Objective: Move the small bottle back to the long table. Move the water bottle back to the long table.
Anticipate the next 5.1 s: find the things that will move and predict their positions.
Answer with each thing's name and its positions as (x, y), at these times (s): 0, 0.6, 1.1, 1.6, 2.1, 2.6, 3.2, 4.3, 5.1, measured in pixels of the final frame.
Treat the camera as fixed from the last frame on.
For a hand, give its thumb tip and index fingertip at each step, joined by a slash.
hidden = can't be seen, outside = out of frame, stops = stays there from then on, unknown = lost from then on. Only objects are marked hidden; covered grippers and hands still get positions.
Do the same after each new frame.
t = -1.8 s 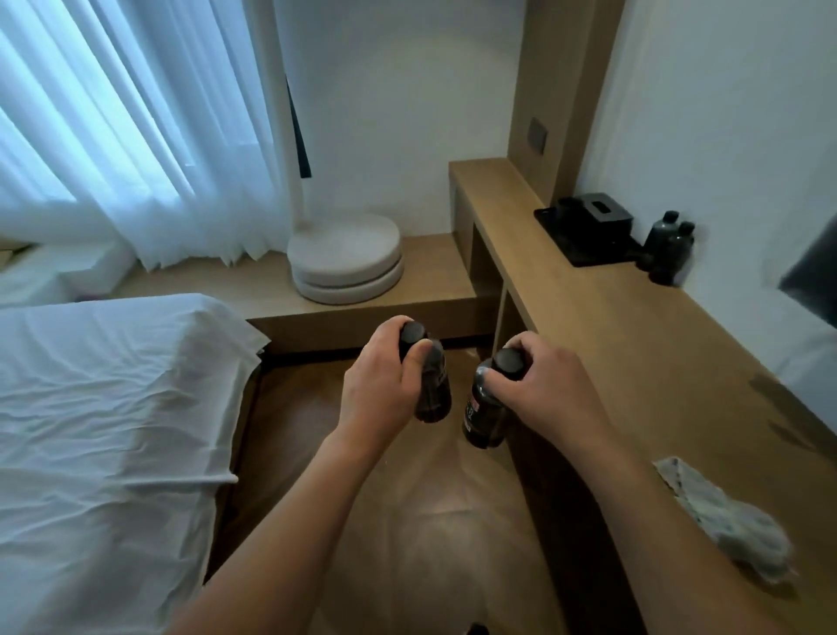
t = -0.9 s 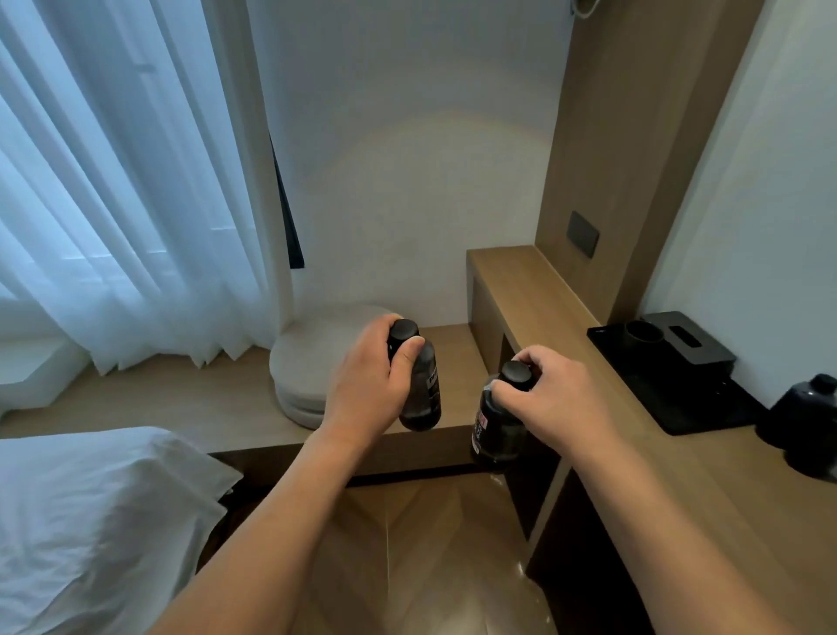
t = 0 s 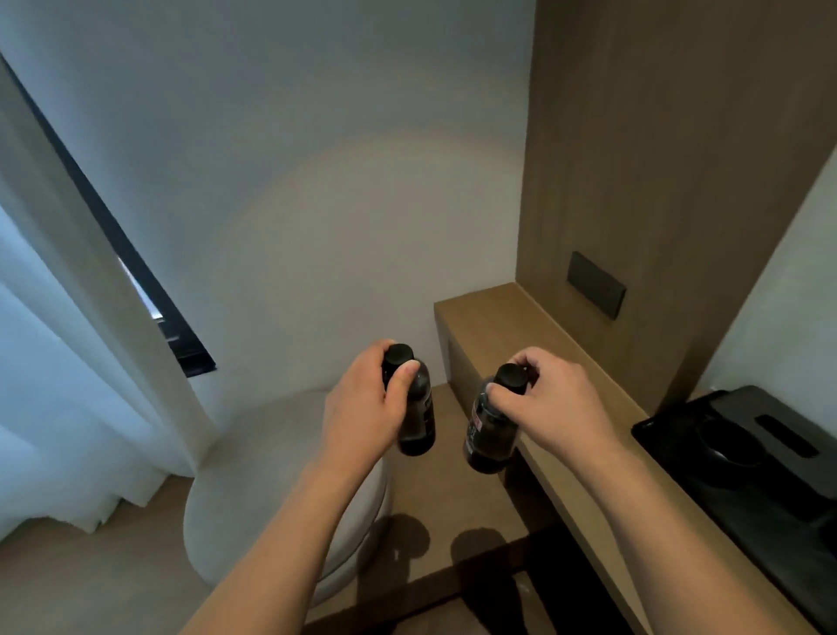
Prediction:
small dark bottle with black cap: (413, 406) (638, 380) outside outside outside outside outside hidden hidden
small dark bottle with black cap: (494, 423) (714, 442) outside outside outside outside outside hidden hidden
left hand: (410, 359)/(400, 352) (663, 346)/(659, 333) outside outside outside outside outside unknown
right hand: (486, 387)/(501, 378) (722, 415)/(747, 413) outside outside outside outside outside unknown

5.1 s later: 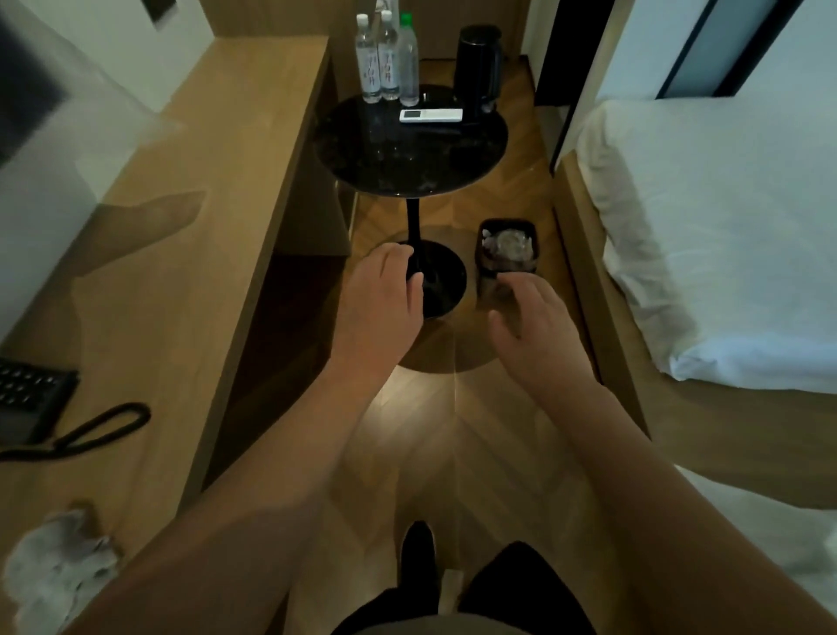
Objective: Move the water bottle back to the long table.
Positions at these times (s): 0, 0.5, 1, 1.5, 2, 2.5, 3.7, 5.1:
white-capped water bottle with red lettering: (368, 60) (368, 60) (368, 60) (368, 60) (368, 60) (370, 67) (313, 100) (546, 523)
white-capped water bottle with red lettering: (388, 58) (388, 58) (388, 58) (388, 58) (388, 58) (389, 70) (341, 86) (469, 462)
left hand: (414, 272)/(406, 250) (484, 155)/(477, 140) (468, 103)/(458, 92) (420, 58)/(412, 52) (373, 34)/(363, 32) (370, 36)/(359, 34) (307, 54)/(295, 60) (565, 520)/(579, 559)
right hand: (493, 310)/(499, 275) (540, 172)/(542, 149) (509, 114)/(509, 98) (459, 62)/(459, 50) (406, 20)/(403, 9) (381, 28)/(383, 25) (328, 38)/(322, 35) (489, 465)/(470, 478)

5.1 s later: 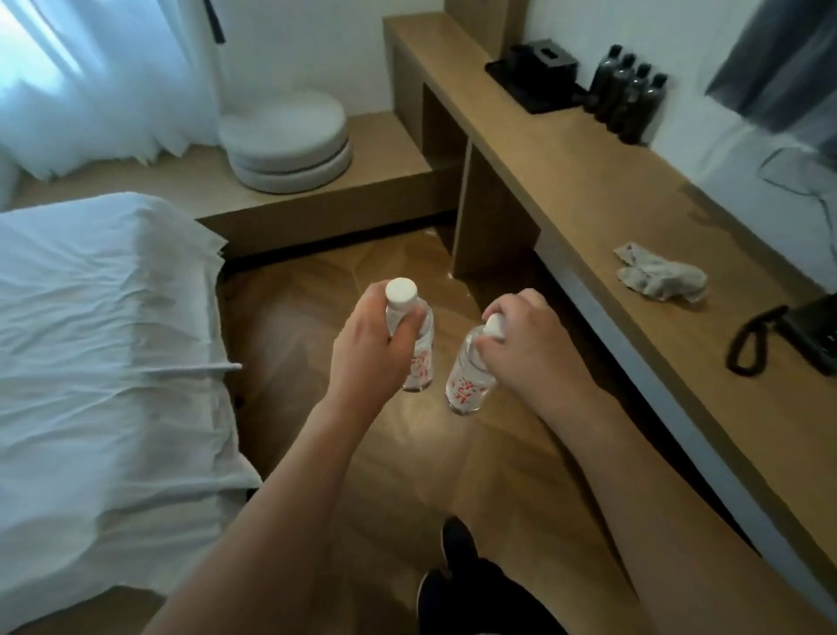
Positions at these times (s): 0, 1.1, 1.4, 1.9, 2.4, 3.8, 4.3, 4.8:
white-capped water bottle with red lettering: (412, 338) (251, 102) (247, 58) (270, 10) outside outside (543, 5) (598, 32)
white-capped water bottle with red lettering: (473, 368) (301, 118) (289, 76) (304, 23) (317, 9) (491, 48) (553, 68) (608, 75)
left hand: (418, 305)/(405, 293) (243, 69)/(237, 68) (240, 25)/(233, 29) outside outside outside (558, 14)/(563, 15) (603, 48)/(608, 44)
right hand: (474, 326)/(484, 313) (287, 78)/(293, 73) (278, 38)/(284, 33) outside outside (499, 18)/(507, 17) (566, 39)/(576, 38) (618, 49)/(628, 49)

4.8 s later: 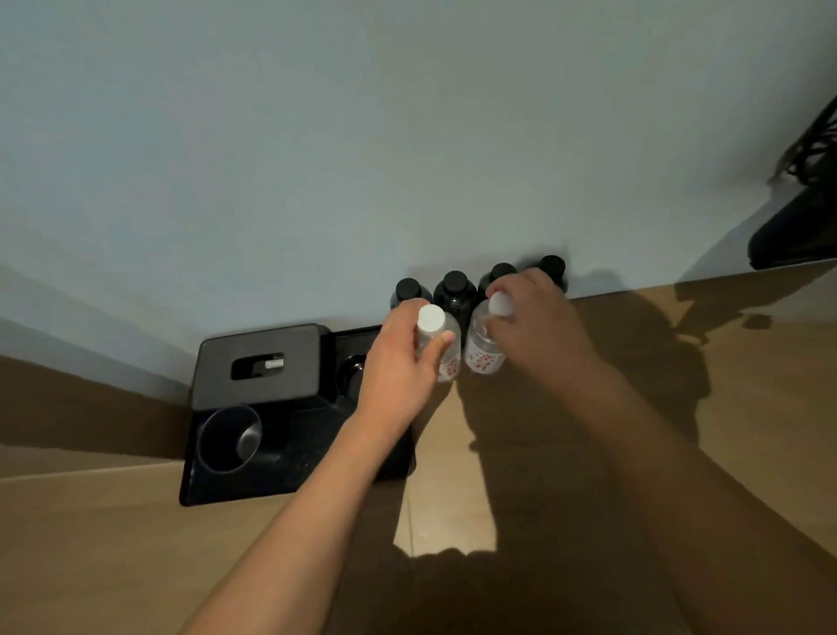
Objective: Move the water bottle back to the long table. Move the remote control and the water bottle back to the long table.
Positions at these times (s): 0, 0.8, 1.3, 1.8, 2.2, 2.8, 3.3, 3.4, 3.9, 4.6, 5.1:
white-capped water bottle with red lettering: (441, 346) (434, 338) stops
left hand: (448, 332)/(434, 313) (480, 326)/(454, 292) outside unknown
right hand: (489, 316)/(490, 293) (533, 336)/(550, 290) outside unknown

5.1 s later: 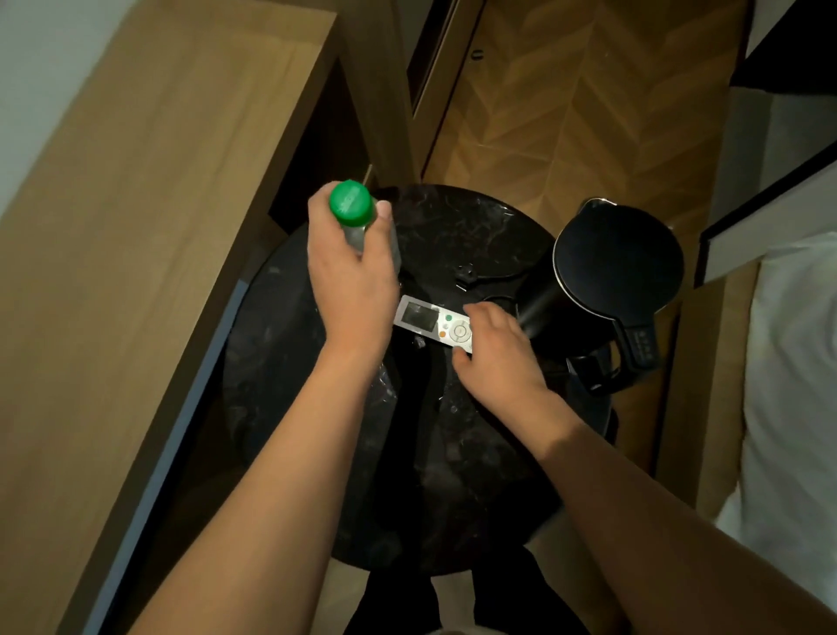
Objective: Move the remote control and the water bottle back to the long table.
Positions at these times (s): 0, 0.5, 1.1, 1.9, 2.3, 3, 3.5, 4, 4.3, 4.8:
green-capped clear water bottle: (368, 236) (311, 317) (320, 311) (85, 521) outside hidden hidden hidden hidden hidden
white remote control: (455, 329) (462, 329) (460, 329) (265, 420) outside outside outside hidden hidden hidden
left hand: (381, 204)/(355, 188) (306, 292)/(286, 284) (314, 287)/(294, 276) outside outside unknown
right hand: (458, 347)/(467, 306) (438, 344)/(452, 305) (435, 340)/(451, 310) (204, 466)/(223, 403) outside outside unknown

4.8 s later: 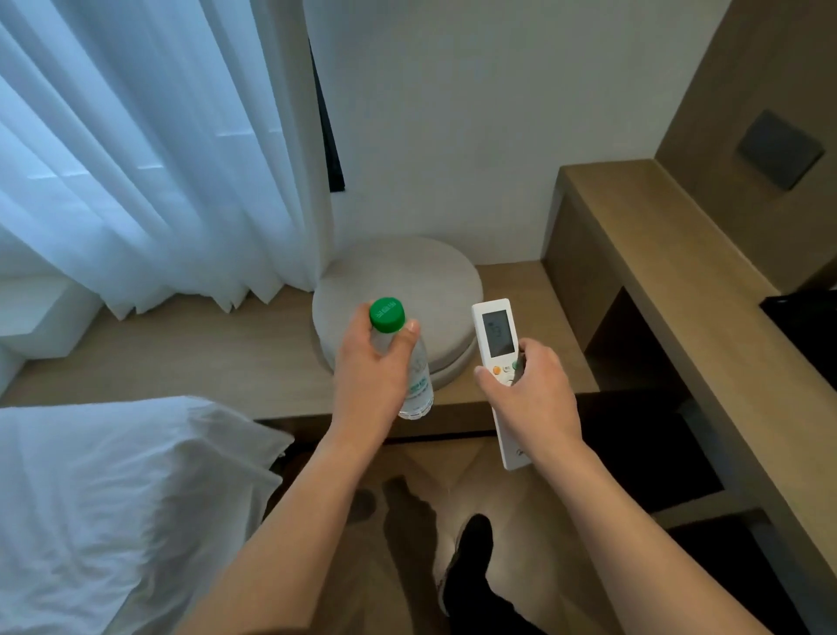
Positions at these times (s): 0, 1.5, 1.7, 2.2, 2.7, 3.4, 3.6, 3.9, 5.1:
green-capped clear water bottle: (404, 361) outside outside outside outside outside stops
white remote control: (505, 381) outside outside outside outside outside outside outside outside
left hand: (414, 322)/(405, 317) outside outside outside outside outside outside outside outside
right hand: (477, 365)/(506, 346) outside outside outside outside outside outside outside outside

